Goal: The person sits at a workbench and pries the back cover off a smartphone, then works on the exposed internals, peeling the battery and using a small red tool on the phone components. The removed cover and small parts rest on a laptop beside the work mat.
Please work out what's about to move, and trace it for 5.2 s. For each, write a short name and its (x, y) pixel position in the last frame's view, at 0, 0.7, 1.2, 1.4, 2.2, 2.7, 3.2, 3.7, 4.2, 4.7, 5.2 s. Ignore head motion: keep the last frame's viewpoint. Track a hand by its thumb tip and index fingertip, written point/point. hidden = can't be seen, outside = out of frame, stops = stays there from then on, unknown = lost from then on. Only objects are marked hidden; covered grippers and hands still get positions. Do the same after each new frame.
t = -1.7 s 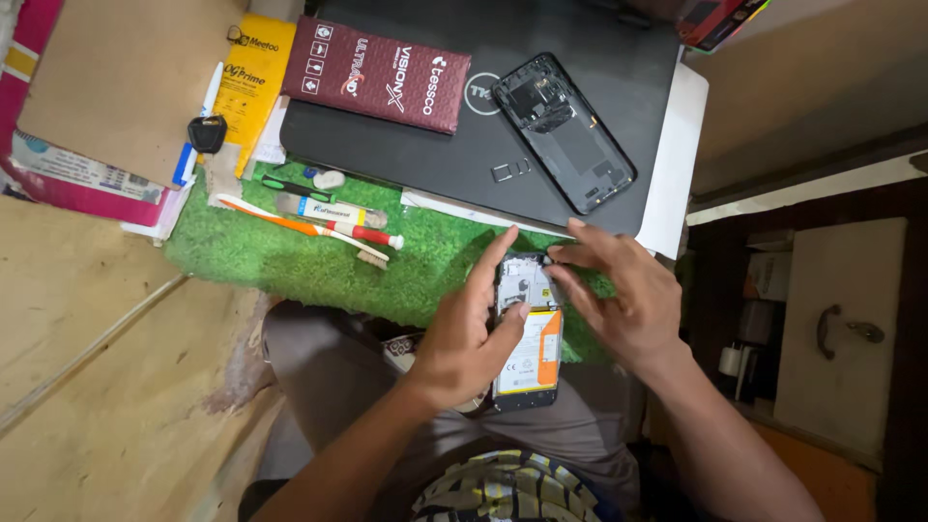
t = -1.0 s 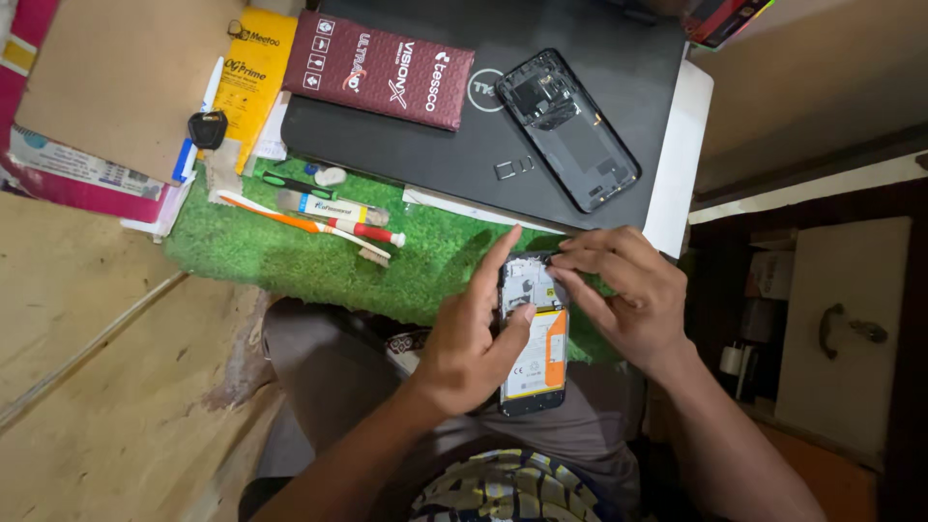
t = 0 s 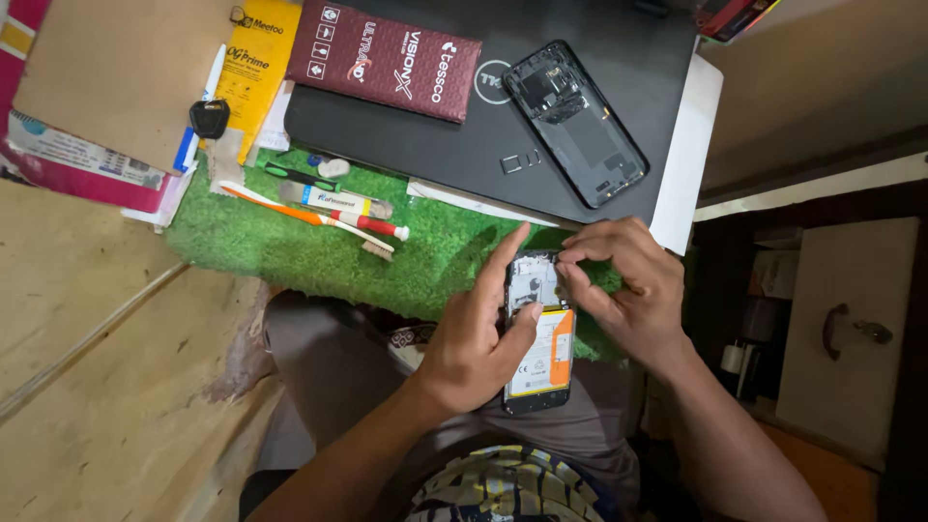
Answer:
opened smartphone with battery: (539, 332) (535, 328) (538, 322) (542, 329) (533, 322) (540, 334) (539, 335) (535, 332) (536, 319) (519, 292) (516, 268)
left hand: (537, 310)/(521, 225) (535, 309)/(521, 227) (531, 301)/(514, 223) (532, 305)/(514, 228) (531, 302)/(515, 224) (533, 310)/(520, 236) (534, 309)/(518, 232) (537, 314)/(517, 233) (534, 315)/(535, 244) (508, 280)/(480, 216) (483, 270)/(457, 235)
right hand: (562, 267)/(573, 253) (553, 271)/(556, 257) (574, 252)/(572, 221) (577, 252)/(570, 224) (588, 258)/(590, 229) (552, 268)/(555, 252) (559, 268)/(556, 250) (559, 267)/(564, 252) (566, 267)/(584, 242) (561, 267)/(564, 236) (529, 329)/(556, 222)

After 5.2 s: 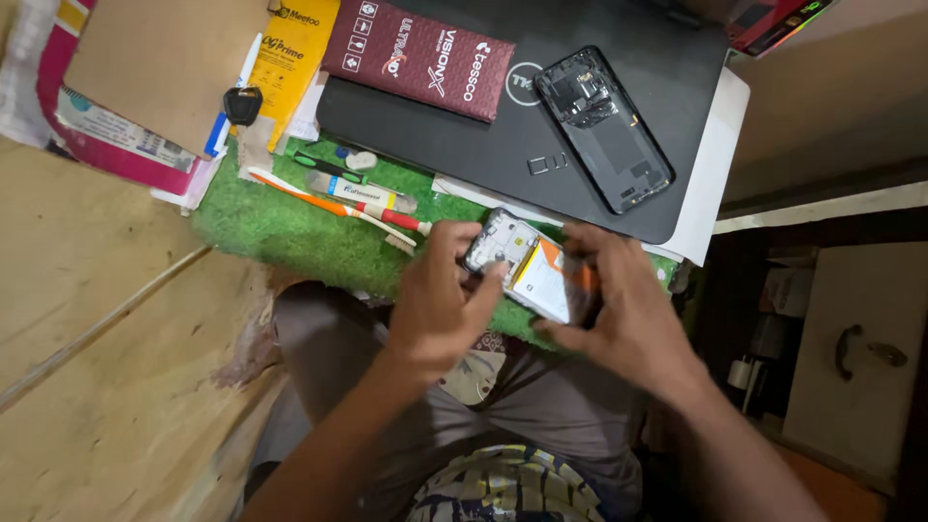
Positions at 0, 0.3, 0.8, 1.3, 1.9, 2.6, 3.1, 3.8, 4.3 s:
tiny black phone component: hidden hidden hidden hidden (516, 273) (550, 302) hidden hidden hidden
left hand: (498, 271)/(473, 235) (497, 262)/(472, 233) (477, 262)/(489, 238) (501, 267)/(495, 257) (499, 282)/(513, 274) (524, 313)/(521, 288) (497, 282)/(491, 267) (503, 285)/(493, 263) (505, 289)/(493, 269)
right hand: (540, 333)/(573, 226) (548, 334)/(567, 238) (547, 336)/(566, 245) (539, 332)/(561, 249) (523, 286)/(530, 269) (569, 294)/(548, 298) (522, 254)/(528, 236) (522, 252)/(523, 228) (515, 251)/(520, 235)

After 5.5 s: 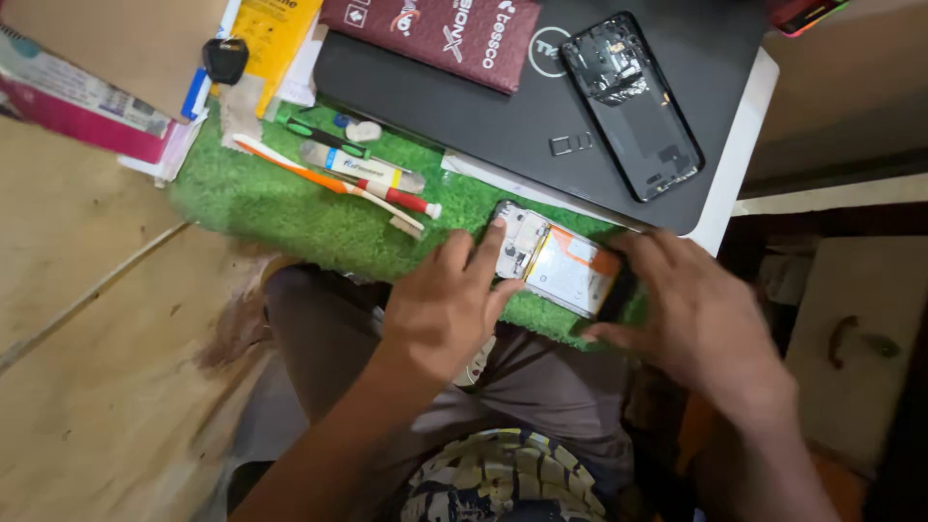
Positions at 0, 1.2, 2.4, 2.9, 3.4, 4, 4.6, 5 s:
opened smartphone with battery: (558, 262) (541, 255) (536, 249) (536, 249) (536, 249) (541, 254) stops
flat metal pry tool with label: (378, 165) (378, 165) (378, 165) (394, 176) (537, 261) (632, 236) (619, 251) (616, 253)
left hand: (522, 291)/(499, 222) (508, 231)/(507, 216) (378, 175)/(385, 164) (392, 175)/(383, 168) (541, 269)/(539, 259) (548, 316)/(547, 218) stops
right hand: (586, 336)/(621, 238) (565, 325)/(601, 236) (571, 321)/(601, 232) (565, 323)/(609, 220) (623, 286)/(658, 240) (653, 253)/(645, 222) (633, 266)/(621, 238) (628, 270)/(620, 242)

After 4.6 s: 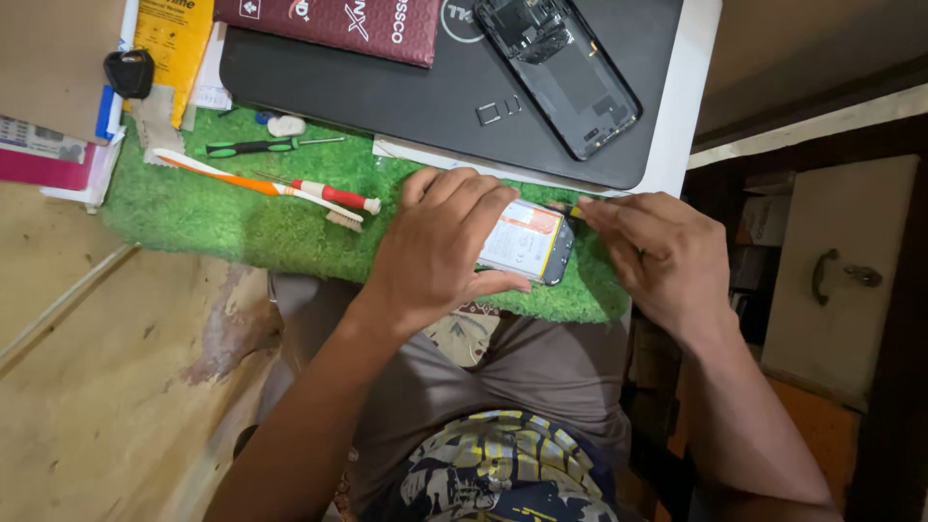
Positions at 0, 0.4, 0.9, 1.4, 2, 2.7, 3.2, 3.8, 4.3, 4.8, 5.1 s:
flat metal pry tool with label: (584, 215) (581, 217) (582, 236) (583, 255) (579, 279) (571, 278) (553, 291) (558, 281) (549, 284) (556, 277) (548, 280)
right hand: (602, 228)/(585, 200) (596, 233)/(583, 205) (595, 241)/(581, 216) (585, 263)/(575, 245) (582, 292)/(569, 267) (577, 298)/(569, 272) (566, 317)/(553, 298) (563, 299)/(578, 301) (557, 290)/(556, 294) (561, 288)/(580, 299) (555, 293)/(554, 292)

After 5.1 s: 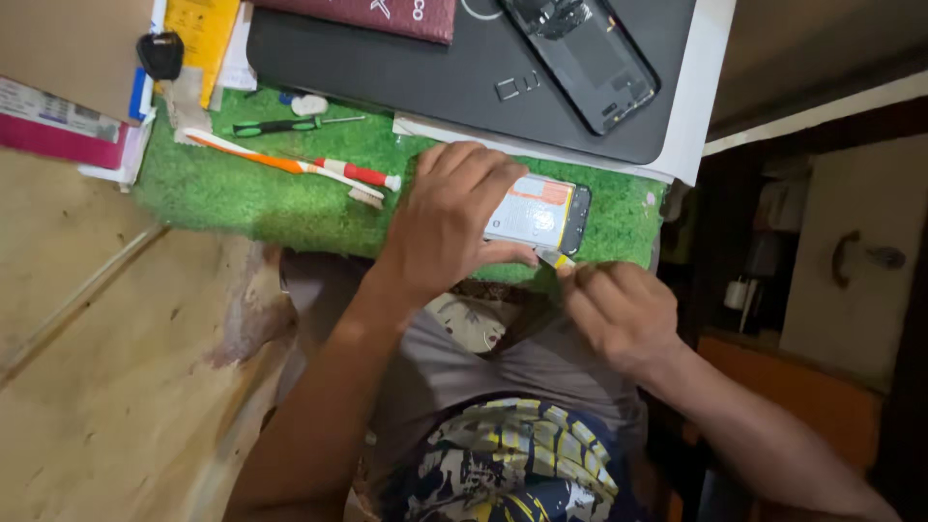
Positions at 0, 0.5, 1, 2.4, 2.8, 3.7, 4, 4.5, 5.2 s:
opened smartphone with battery: (518, 207) (515, 206) (516, 224) (516, 230) stops
flat metal pry tool with label: (563, 264) (561, 263) (591, 204) stops
left hand: (529, 266)/(518, 169) (526, 267)/(517, 169) (526, 285)/(527, 193) (530, 283)/(522, 192) stops
right hand: (570, 277)/(569, 275) (567, 270)/(567, 274) (621, 220)/(602, 196) (598, 232)/(592, 200) (605, 234)/(596, 200) (597, 230)/(594, 204) (597, 229)/(590, 208) (602, 233)/(593, 208) (595, 221)/(587, 199)

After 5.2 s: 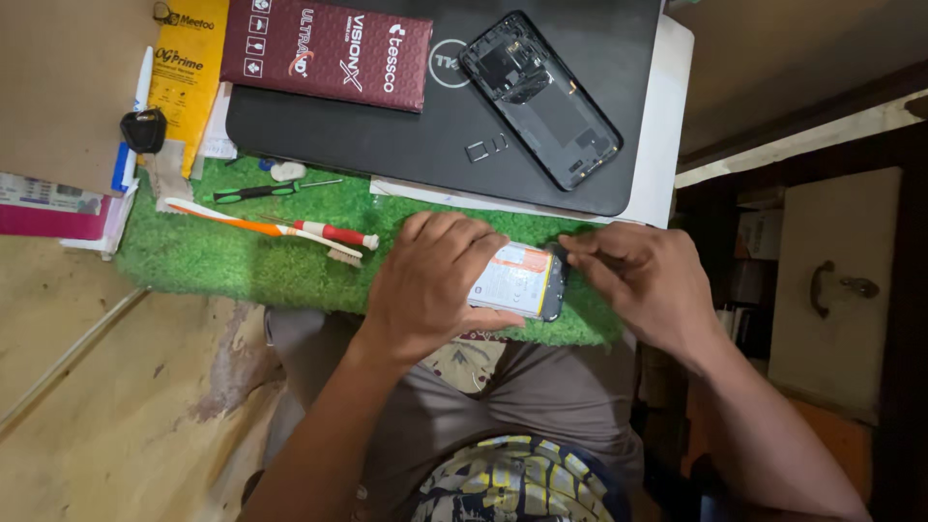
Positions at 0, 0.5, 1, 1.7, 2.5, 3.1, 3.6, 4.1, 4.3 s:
flat metal pry tool with label: (566, 248) (569, 251) (566, 251) (568, 254) (569, 257) (590, 267) (571, 264) stops
right hand: (576, 260)/(567, 240) (582, 270)/(575, 252) (577, 269)/(578, 259) (580, 270)/(559, 244) (573, 255)/(556, 250) (580, 291)/(564, 255) (578, 290)/(571, 260) (582, 289)/(578, 266) (581, 283)/(576, 269)

